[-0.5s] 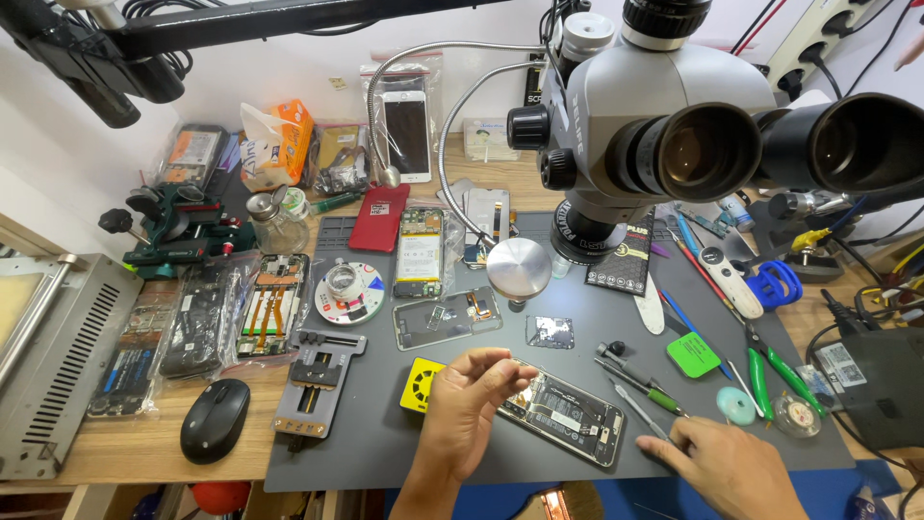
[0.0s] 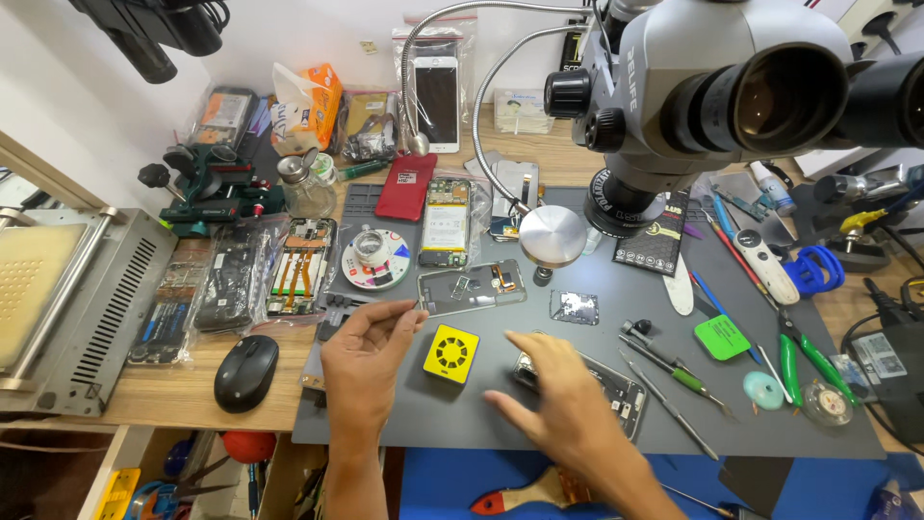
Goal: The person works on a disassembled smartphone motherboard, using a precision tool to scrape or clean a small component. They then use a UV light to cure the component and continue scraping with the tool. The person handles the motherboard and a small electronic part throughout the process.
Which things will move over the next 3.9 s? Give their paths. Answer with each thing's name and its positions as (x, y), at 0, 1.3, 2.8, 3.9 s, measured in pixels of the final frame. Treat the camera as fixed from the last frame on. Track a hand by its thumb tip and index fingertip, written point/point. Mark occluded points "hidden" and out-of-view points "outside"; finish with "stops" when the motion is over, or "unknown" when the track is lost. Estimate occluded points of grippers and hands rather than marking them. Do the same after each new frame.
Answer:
yellow cube UV lamp: (450, 354) (519, 340) (522, 342) (527, 344)
small electronic part: (420, 305) (500, 337) (506, 339) (511, 341)
left hand: (414, 315)/(411, 304) (491, 349)/(498, 335) (495, 349)/(503, 337) (501, 348)/(507, 335)
right hand: (491, 398)/(508, 333) (541, 338)/(511, 318) (546, 341)/(513, 323) (552, 341)/(520, 323)

